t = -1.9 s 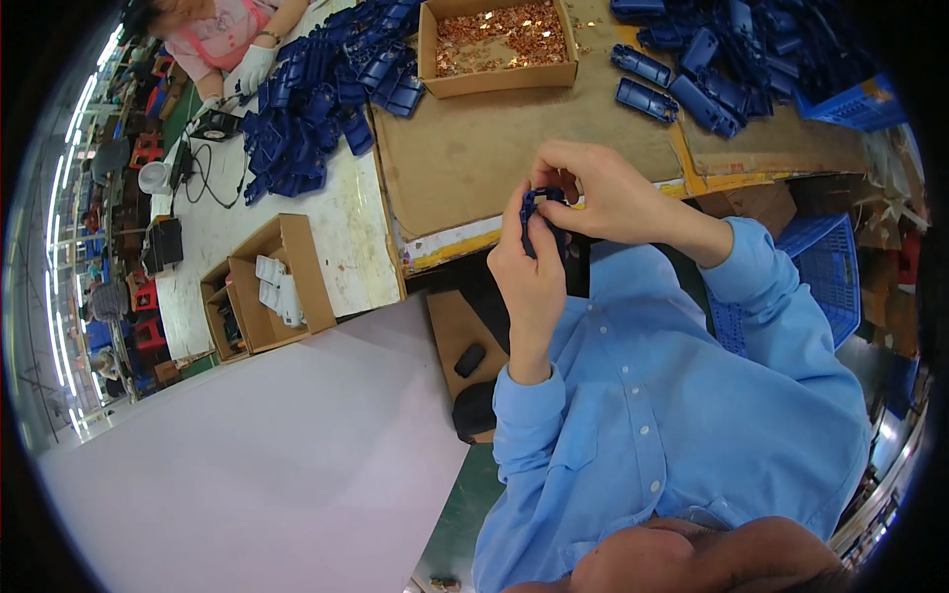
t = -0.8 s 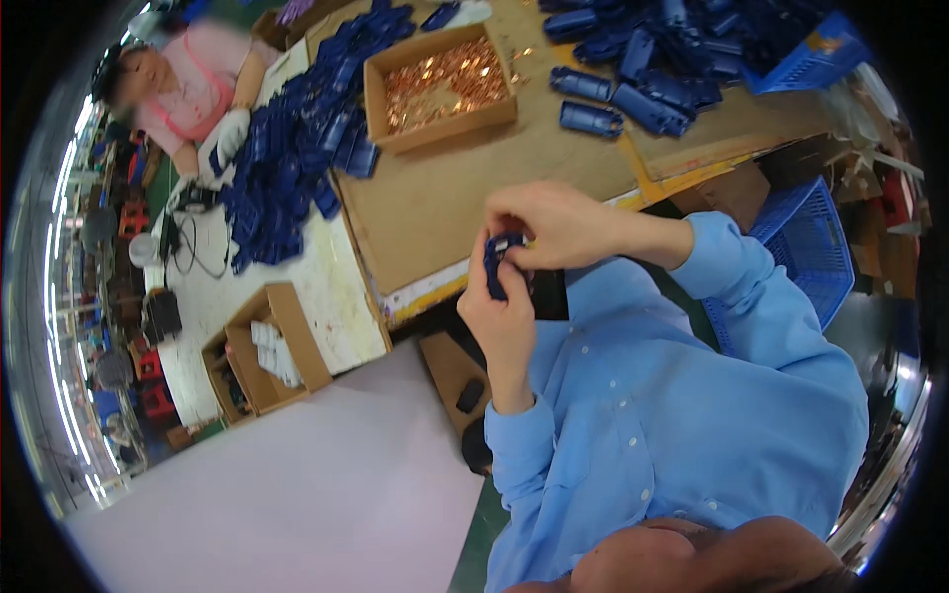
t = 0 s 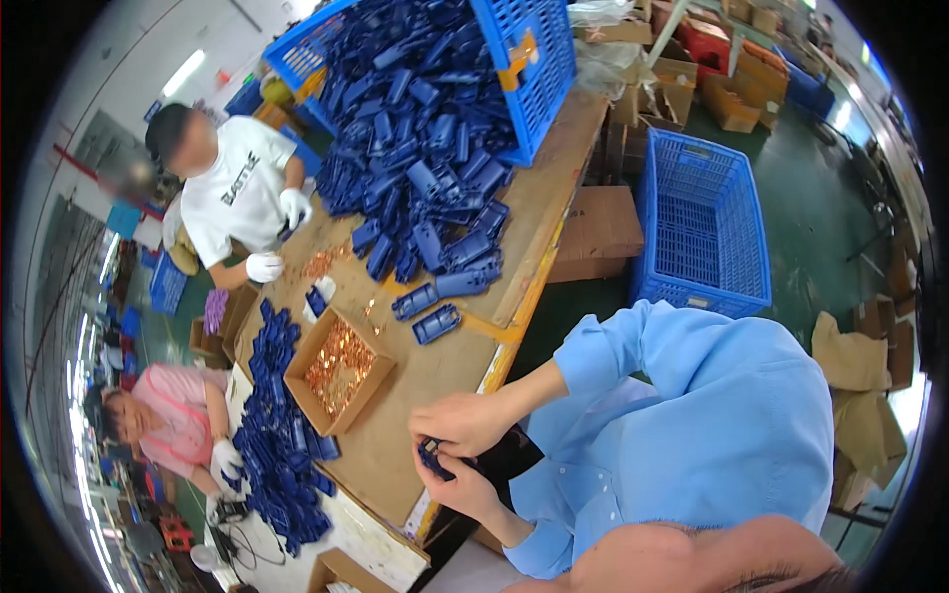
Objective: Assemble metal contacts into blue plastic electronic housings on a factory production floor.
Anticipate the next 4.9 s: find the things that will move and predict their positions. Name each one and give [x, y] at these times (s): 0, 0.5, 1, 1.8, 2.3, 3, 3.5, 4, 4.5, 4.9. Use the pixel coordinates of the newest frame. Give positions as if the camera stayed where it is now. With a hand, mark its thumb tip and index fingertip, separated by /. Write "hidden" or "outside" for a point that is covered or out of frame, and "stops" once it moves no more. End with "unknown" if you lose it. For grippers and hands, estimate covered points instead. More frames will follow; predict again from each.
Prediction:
blue plastic housing: [434, 458] [427, 458] [429, 453] [450, 403] [473, 390] [436, 509] [444, 504] [416, 482] [395, 489] [370, 526]
left hand: [439, 451]/[418, 438] [435, 452]/[416, 441] [435, 447]/[425, 434] [447, 402]/[445, 389] [478, 389]/[473, 376] [439, 505]/[426, 497] [443, 502]/[436, 492] [416, 482]/[410, 474] [391, 484]/[388, 479] [359, 521]/[354, 517]
right hand: [446, 449]/[425, 440] [439, 454]/[422, 440] [445, 446]/[432, 435] [468, 410]/[461, 389] [488, 396]/[476, 376] [454, 503]/[447, 491] [449, 502]/[436, 491] [420, 475]/[409, 467] [398, 482]/[384, 474] [400, 411]/[387, 398]

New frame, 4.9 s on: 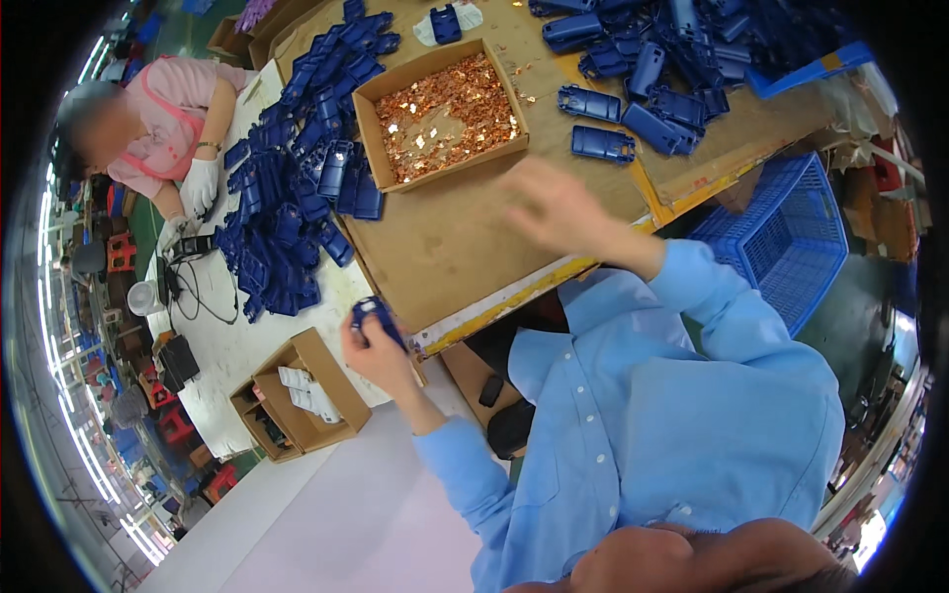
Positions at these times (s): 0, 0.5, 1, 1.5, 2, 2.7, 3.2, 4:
blue plastic housing: [377, 322] [252, 255] hidden hidden hidden hidden hidden hidden
blue plastic housing: [602, 144] [593, 147] [538, 229] [493, 338] [494, 348] [474, 366] [530, 356] [540, 352]
small copper contact: hidden hidden hidden hidden hidden [426, 175] [525, 347] [535, 337]
left hand: [367, 313]/[360, 303] [259, 258]/[245, 265] [409, 254]/[399, 243] [507, 334]/[486, 314] [512, 347]/[489, 330] [485, 352]/[468, 338] [538, 345]/[520, 323] [530, 338]/[533, 317]
right hand: [511, 212]/[501, 187] [603, 157]/[595, 145] [566, 248]/[552, 244] [449, 137]/[439, 126] [398, 98]/[403, 94] [432, 176]/[436, 175] [545, 344]/[542, 338] [548, 331]/[544, 318]

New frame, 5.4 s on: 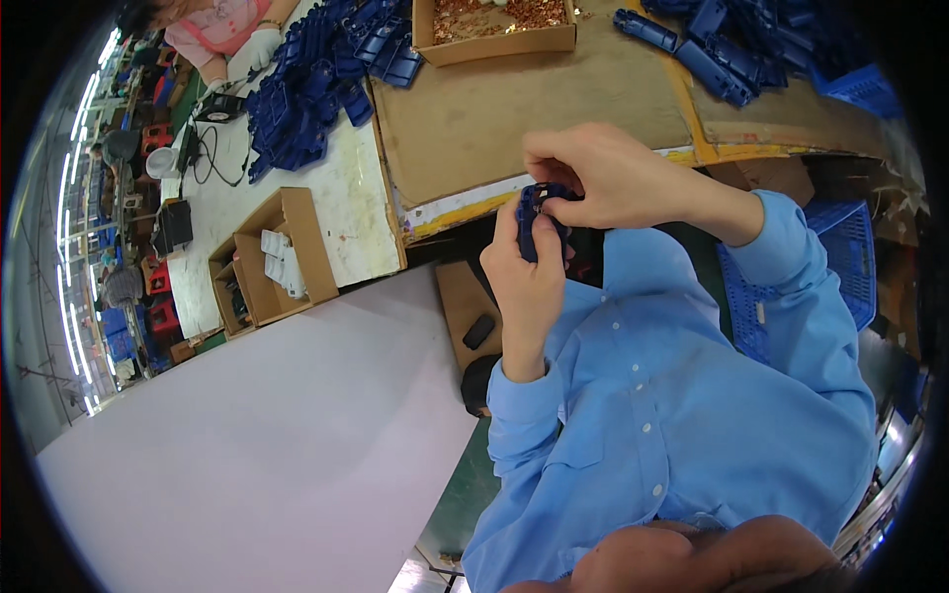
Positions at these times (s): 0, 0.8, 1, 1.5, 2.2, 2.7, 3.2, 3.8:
blue plastic housing: [538, 218] [368, 179] [303, 154] [277, 123] hidden hidden hidden hidden
blue plastic housing: [647, 31] [647, 31] [644, 30] [643, 46] [566, 103] [477, 219] [490, 261] [496, 251]
left hand: [542, 211]/[542, 194] [368, 186]/[364, 185] [307, 158]/[304, 163] [277, 123]/[269, 130] [525, 150]/[514, 130] [457, 218]/[457, 203] [479, 247]/[495, 235] [484, 234]/[498, 219]
right hand: [554, 204]/[559, 174] [619, 85]/[622, 63] [657, 68]/[659, 41] [659, 69]/[661, 58] [600, 129]/[601, 122] outside outside [517, 9]/outside

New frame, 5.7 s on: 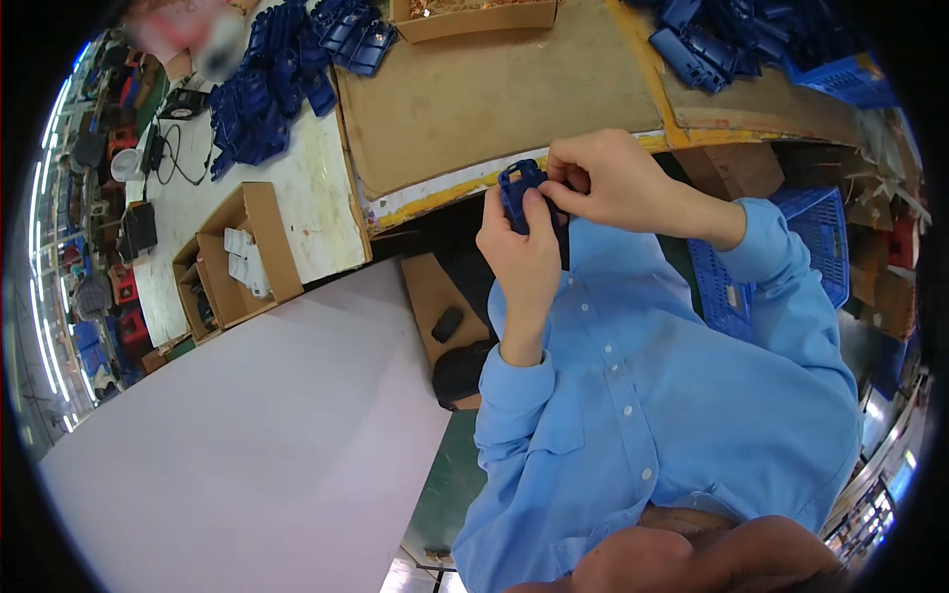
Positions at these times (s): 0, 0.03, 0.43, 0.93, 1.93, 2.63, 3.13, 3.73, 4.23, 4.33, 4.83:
blue plastic housing: [523, 194] [524, 195] [528, 204] [527, 207] [526, 207] [527, 211] [527, 213] [536, 215] [541, 201] [544, 203] [554, 201]
left hand: [534, 189]/[536, 184] [534, 190]/[536, 185] [538, 203]/[539, 191] [534, 203]/[537, 197] [530, 202]/[532, 198] [534, 207]/[545, 205] [536, 206]/[545, 202] [539, 200]/[549, 203] [540, 191]/[552, 190] [544, 191]/[556, 187] [548, 189]/[563, 193]
right hand: [554, 193]/[566, 184] [554, 194]/[566, 186] [550, 194]/[563, 182] [546, 200]/[563, 189] [541, 201]/[567, 196] [541, 206]/[562, 195] [539, 198]/[562, 186] [545, 198]/[559, 171] [553, 184]/[560, 155] [557, 184]/[563, 155] [565, 182]/[571, 156]

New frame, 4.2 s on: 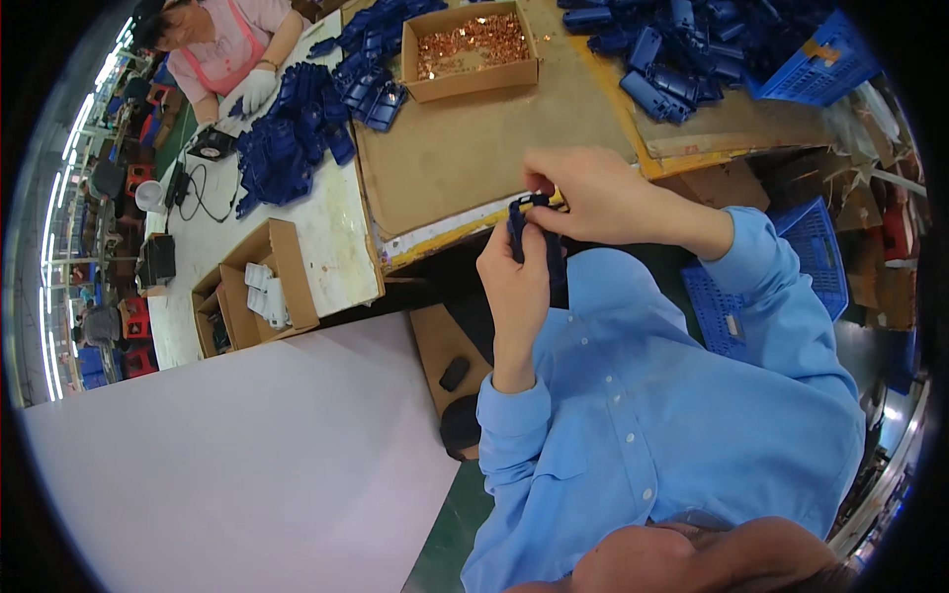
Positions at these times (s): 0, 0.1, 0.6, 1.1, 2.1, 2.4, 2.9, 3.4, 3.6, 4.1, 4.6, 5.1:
blue plastic housing: [532, 228] [535, 229] [543, 226] [547, 231] [544, 212] [542, 210] [520, 203] [435, 180] [314, 163] [276, 139] hidden hidden
blue plastic housing: [647, 95] [647, 95] [647, 95] [647, 95] [647, 95] [647, 95] [647, 95] [647, 95] [643, 94] [641, 102] [545, 159] [487, 198]
left hand: [531, 221]/[542, 221] [534, 220]/[545, 218] [537, 216]/[551, 222] [542, 220]/[557, 223] [546, 207]/[549, 193] [545, 205]/[548, 193] [526, 204]/[523, 209] [435, 173]/[431, 188] [319, 154]/[306, 164] [283, 142]/[263, 141] [535, 176]/[527, 136] [485, 198]/[477, 187]
right hand: [541, 211]/[544, 187] [544, 210]/[547, 185] [550, 207]/[553, 186] [555, 212]/[565, 196] [553, 192]/[561, 172] [556, 195]/[557, 177] [534, 187]/[533, 171] [546, 156]/[536, 131] [635, 111]/[638, 86] [648, 115]/[650, 92] [559, 149]/[553, 112] [477, 51]/[475, 50]

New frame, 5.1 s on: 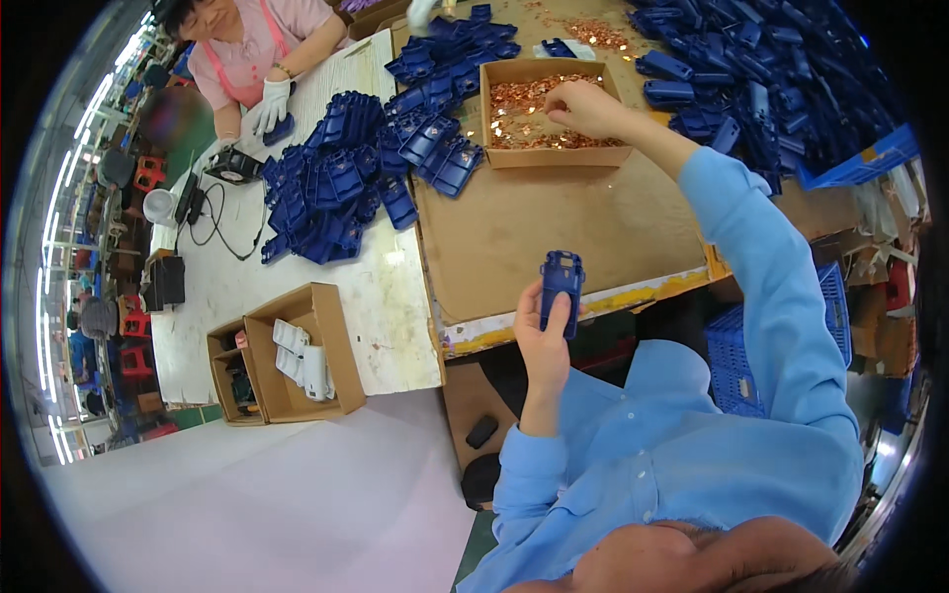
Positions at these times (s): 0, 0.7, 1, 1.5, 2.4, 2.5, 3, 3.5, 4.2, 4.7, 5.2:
blue plastic housing: [560, 292] [553, 299] [561, 298] [616, 269] [624, 299] [618, 306] [612, 314] [598, 322] [607, 313] [605, 311] [597, 302]
small copper contact: hidden hidden hidden [671, 194] [635, 275] [622, 286] [615, 290] [603, 303] [606, 300] [608, 298] [603, 287]
left hand: [562, 296]/[551, 278] [562, 302]/[546, 272] [574, 297]/[552, 266] [622, 254]/[609, 233] [629, 298]/[614, 259] [623, 305]/[608, 265] [612, 309]/[604, 278] [598, 310]/[596, 290] [605, 306]/[605, 284] [607, 306]/[603, 282] [597, 302]/[595, 277]
right hand: [553, 113]/[549, 110] [547, 112]/[548, 106] [549, 98]/[557, 96] [678, 199]/[672, 198] [654, 285]/[649, 280] [640, 294]/[634, 289] [624, 297]/[627, 265] [614, 303]/[622, 281] [621, 304]/[630, 281] [621, 303]/[625, 280] [614, 296]/[619, 274]

